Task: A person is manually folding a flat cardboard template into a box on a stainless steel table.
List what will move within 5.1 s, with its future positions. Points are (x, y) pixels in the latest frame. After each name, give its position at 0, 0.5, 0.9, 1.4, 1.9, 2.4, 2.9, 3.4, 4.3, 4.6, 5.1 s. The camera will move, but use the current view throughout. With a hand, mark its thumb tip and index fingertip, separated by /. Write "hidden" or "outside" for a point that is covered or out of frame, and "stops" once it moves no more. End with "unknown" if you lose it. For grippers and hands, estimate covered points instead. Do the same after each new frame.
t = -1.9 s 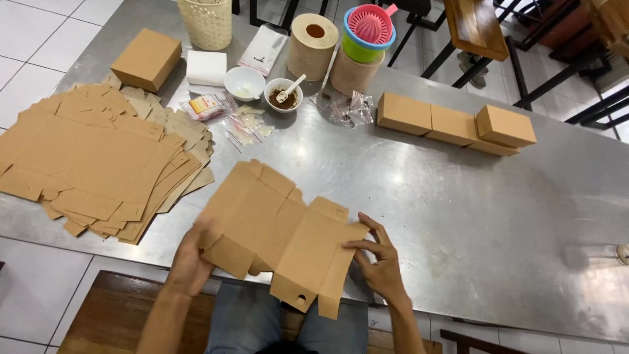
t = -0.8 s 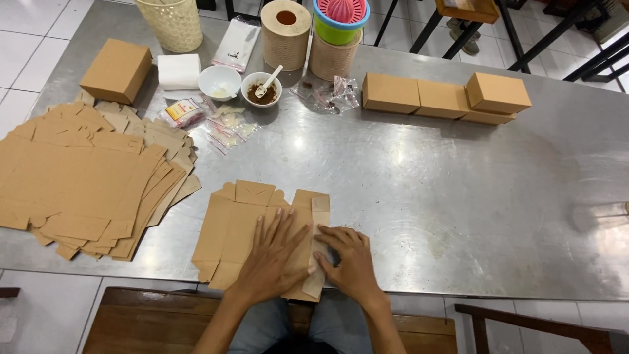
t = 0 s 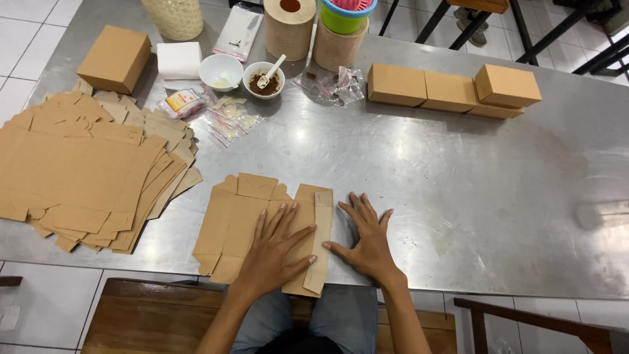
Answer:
right hand: (325, 244)/(339, 202) (330, 207)/(346, 178) (331, 219)/(350, 186) (328, 258)/(350, 212) (329, 237)/(348, 203) (331, 212)/(349, 188) (331, 223)/(346, 197) (328, 255)/(350, 220) (328, 228)/(347, 200) (330, 211)/(346, 187) (330, 223)/(343, 199)

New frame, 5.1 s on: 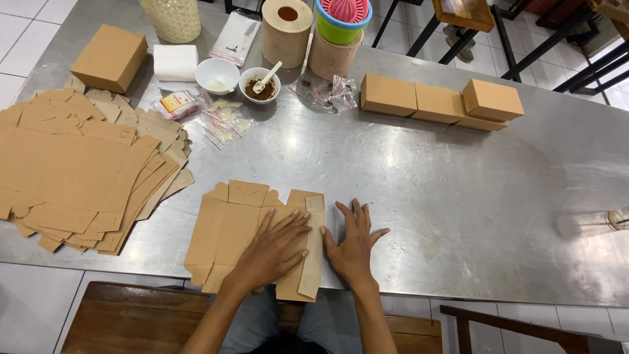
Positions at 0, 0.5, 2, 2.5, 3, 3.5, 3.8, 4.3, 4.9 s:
flat brown cardboard box template: (258, 240) (258, 240) (257, 241) (260, 242) (258, 241) (263, 243) (268, 226) (263, 221) (266, 219)
left hand: (308, 252)/(314, 231) (309, 253)/(314, 230) (309, 254)/(313, 232) (270, 280)/(265, 240) (212, 291)/(221, 264) (212, 206)/(202, 189) (297, 246)/(298, 204) (318, 261)/(320, 226) (326, 273)/(335, 242)
right hand: (322, 229)/(335, 205) (320, 263)/(336, 233) (321, 242)/(339, 210) (321, 270)/(320, 234) (327, 258)/(324, 257) (334, 249)/(340, 250) (328, 248)/(344, 223) (341, 244)/(337, 235) (342, 236)/(343, 232)

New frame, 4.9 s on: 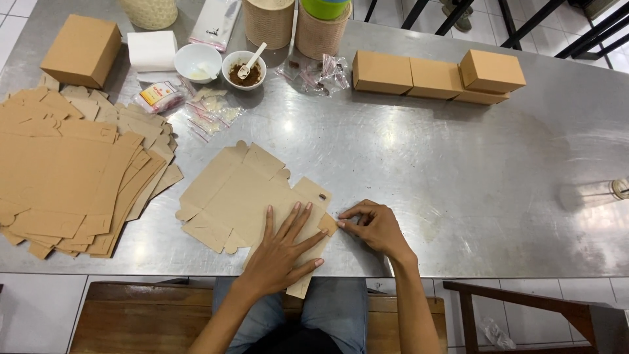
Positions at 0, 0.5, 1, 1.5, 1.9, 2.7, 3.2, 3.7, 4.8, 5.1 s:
left hand: (322, 262)/(330, 230) (321, 253)/(327, 228) (320, 253)/(327, 229) (320, 253)/(328, 229) (319, 251)/(327, 228) (319, 252)/(327, 227) (318, 252)/(327, 227) (319, 251)/(327, 228) (327, 214)/(322, 199) (330, 211)/(323, 193)
right hand: (338, 223)/(338, 219) (327, 215)/(342, 221) (333, 221)/(340, 219) (339, 226)/(340, 217) (331, 217)/(340, 217) (333, 222)/(340, 217) (331, 220)/(340, 216) (324, 212)/(342, 217) (349, 245)/(341, 235) (341, 262)/(345, 231)

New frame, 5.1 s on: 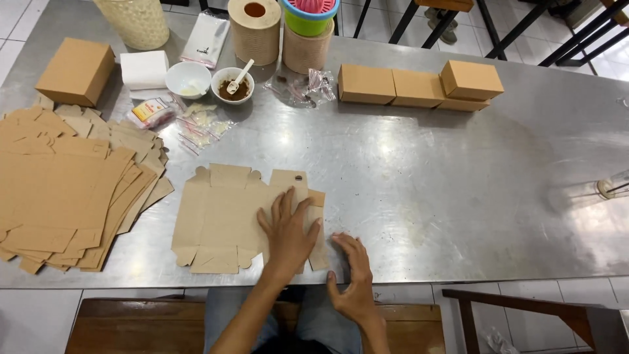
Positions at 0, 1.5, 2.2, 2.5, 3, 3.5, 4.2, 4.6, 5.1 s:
left hand: (320, 220)/(312, 202) (312, 237)/(310, 201) stops
right hand: (330, 269)/(333, 239) (312, 247)/(331, 225) (326, 249)/(333, 227) (324, 247)/(333, 227) (312, 246)/(331, 225) (321, 249)/(332, 226) (320, 248)/(331, 226) (310, 248)/(331, 225) (319, 249)/(331, 226)

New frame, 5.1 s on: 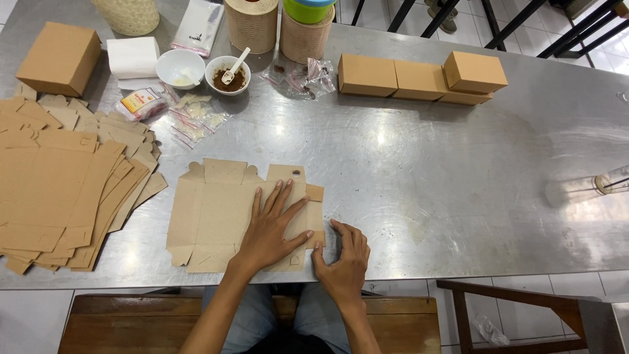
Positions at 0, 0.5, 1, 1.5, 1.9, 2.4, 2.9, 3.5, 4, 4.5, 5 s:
flat brown cardboard box template: (245, 216) (245, 217) (244, 216) (245, 216) (243, 216) (244, 216) (236, 216) stops
left hand: (313, 233)/(309, 197) (313, 233)/(309, 197) (313, 231)/(304, 191) (302, 218)/(305, 204) (300, 215)/(305, 196) (296, 211)/(303, 193) (294, 209)/(294, 182) (294, 197)/(299, 173) (293, 224)/(294, 199) (290, 238)/(295, 195) (291, 236)/(296, 198)
right hand: (319, 245)/(331, 221) (327, 245)/(331, 222) (307, 250)/(320, 232) (307, 256)/(336, 234) (309, 257)/(331, 234) (317, 256)/(319, 269) (300, 262)/(298, 253) (294, 262)/(292, 255) (294, 246)/(293, 235) (296, 248)/(304, 208) (286, 250)/(308, 202)

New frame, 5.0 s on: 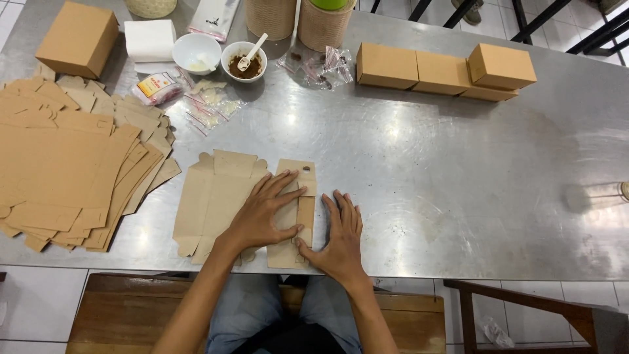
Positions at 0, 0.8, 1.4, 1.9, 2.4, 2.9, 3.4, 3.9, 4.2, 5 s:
right hand: (298, 243)/(321, 196) (308, 250)/(321, 198) (295, 244)/(321, 200) (323, 198)/(326, 185) (314, 183)/(318, 181) (306, 186)/(318, 184) (305, 186)/(319, 183) (314, 188)/(319, 183) (316, 187)/(320, 182) (301, 183)/(320, 185)

